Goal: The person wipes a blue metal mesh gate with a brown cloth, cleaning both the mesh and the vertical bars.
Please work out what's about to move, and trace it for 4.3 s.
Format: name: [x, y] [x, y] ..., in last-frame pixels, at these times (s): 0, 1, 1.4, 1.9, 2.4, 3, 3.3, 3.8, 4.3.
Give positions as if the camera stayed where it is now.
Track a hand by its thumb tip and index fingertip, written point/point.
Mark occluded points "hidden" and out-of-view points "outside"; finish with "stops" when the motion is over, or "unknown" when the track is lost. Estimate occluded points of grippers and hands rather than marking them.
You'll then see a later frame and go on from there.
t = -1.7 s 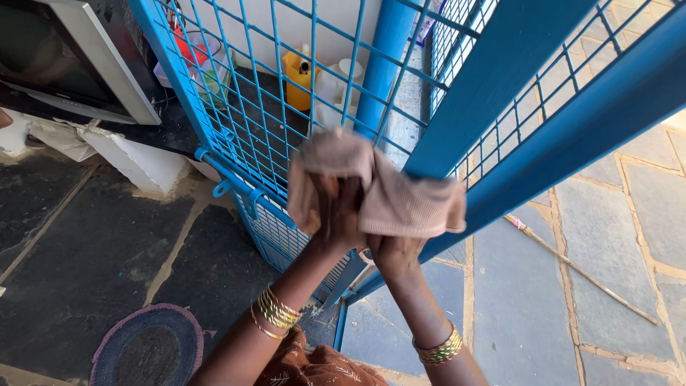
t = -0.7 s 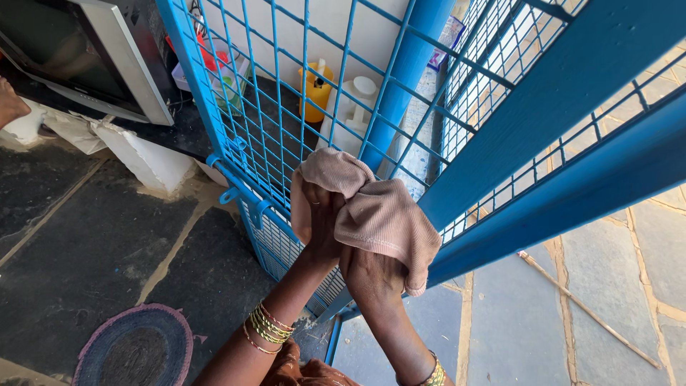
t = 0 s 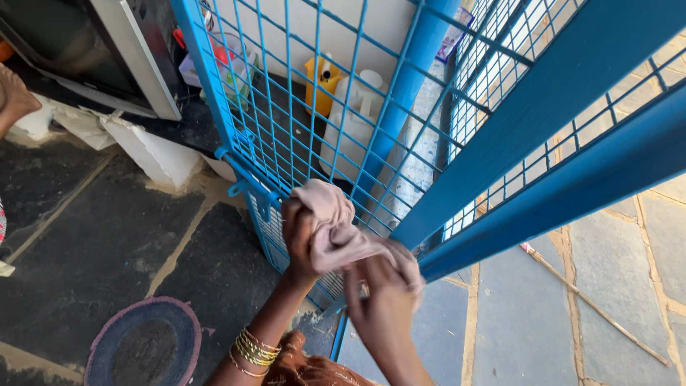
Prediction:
brown cloth: [345, 236] [327, 237] [306, 266] [302, 223] [296, 227] [284, 243] [289, 269] [319, 318] [334, 265]
left hand: [363, 238]/[335, 205] [321, 235]/[299, 207] [291, 263]/[281, 235] [239, 186]/[248, 161] [289, 224]/[264, 205] [276, 233]/[249, 215] [281, 265]/[252, 235] [293, 296]/[298, 290] [332, 280]/[328, 248]
right hand: [351, 270]/[358, 249] [332, 253]/[342, 239] [296, 284]/[303, 260] [338, 243]/[338, 234] [299, 257]/[310, 234] [286, 279]/[287, 251] [298, 303]/[297, 272] [328, 337]/[335, 320] [343, 288]/[347, 266]

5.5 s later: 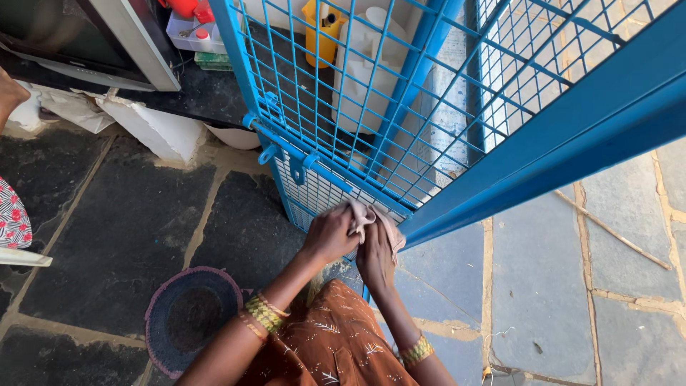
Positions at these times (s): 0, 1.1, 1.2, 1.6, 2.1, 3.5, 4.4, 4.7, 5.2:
brown cloth: [371, 221] [471, 192] [468, 195] [444, 230] [453, 229] [387, 217] [374, 147] [346, 179] [333, 206]
left hand: [358, 230]/[356, 203] [462, 214]/[477, 184] [458, 217]/[469, 190] [439, 243]/[443, 223] [442, 250]/[444, 215] [354, 208]/[349, 195] [367, 136]/[343, 94] [344, 170]/[322, 138] [329, 208]/[307, 175]
right hand: [363, 235]/[368, 215] [470, 199]/[499, 191] [458, 204]/[491, 195] [437, 229]/[459, 221] [434, 227]/[485, 224] [382, 244]/[407, 212] [371, 183]/[395, 140] [345, 205]/[349, 172] [331, 228]/[339, 200]

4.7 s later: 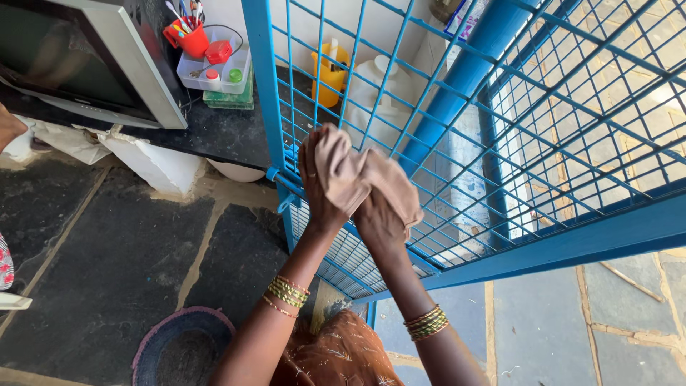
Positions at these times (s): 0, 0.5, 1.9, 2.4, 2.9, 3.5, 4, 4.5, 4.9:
brown cloth: [362, 177] [348, 206] [375, 206] [380, 226] [402, 257] [440, 316] [439, 259] [435, 270] [427, 285]
left hand: [361, 168]/[341, 137] [344, 208]/[322, 176] [386, 192]/[342, 149] [384, 216]/[341, 189] [422, 271]/[383, 233] [435, 330]/[441, 309] [437, 256]/[445, 233] [433, 271]/[438, 247] [423, 291]/[426, 260]
right hand: [360, 204]/[363, 170] [345, 228]/[352, 199] [380, 239]/[382, 223] [381, 256]/[387, 230] [392, 288]/[409, 265] [413, 312]/[427, 301] [422, 253]/[449, 236] [414, 268]/[439, 251] [405, 289]/[430, 267]

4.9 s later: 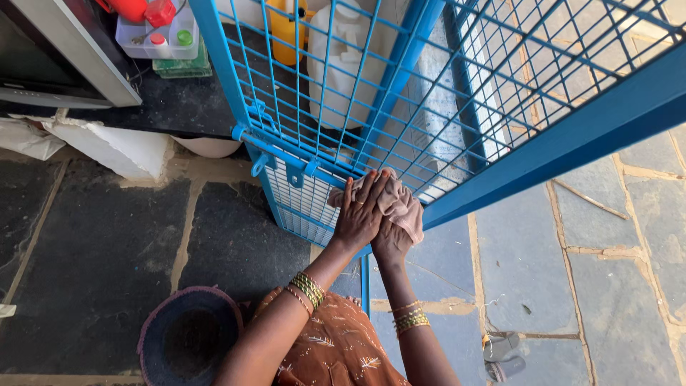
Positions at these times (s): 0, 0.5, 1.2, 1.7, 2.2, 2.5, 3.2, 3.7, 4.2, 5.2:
brown cloth: [394, 204] [367, 222] [354, 239] [385, 49] [356, 117] [346, 148] [341, 226] [378, 303] [594, 235] [419, 254]
left hand: [391, 210]/[390, 179] [371, 244]/[380, 225] [347, 206]/[364, 196] [439, 73]/[443, 21] [393, 143]/[395, 111] [374, 171]/[378, 145] [337, 241]/[337, 227] [362, 296]/[376, 286] [655, 294]/outside [445, 283]/[463, 268]
right hand: [376, 212]/[395, 187] [367, 253]/[379, 226] [369, 274]/[357, 267] [429, 89]/[456, 49] [391, 150]/[403, 126] [381, 177]/[388, 156] [362, 251]/[350, 235] [422, 306]/[429, 299] [614, 310]/[673, 303] [438, 274]/[434, 258]

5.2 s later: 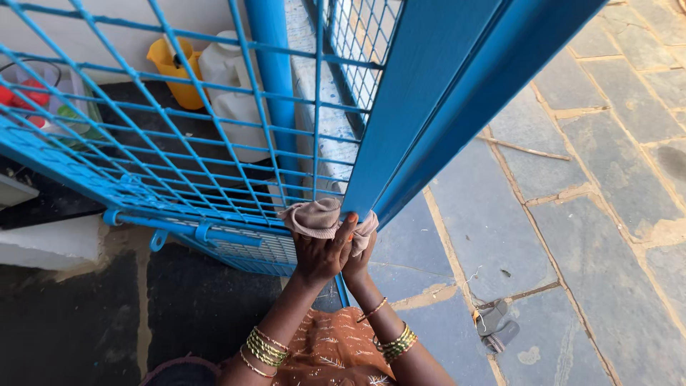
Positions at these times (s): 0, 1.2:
left hand: [352, 235]/[354, 216] [283, 220]/[252, 182]
right hand: [353, 230]/[350, 218] [388, 222]/[408, 225]

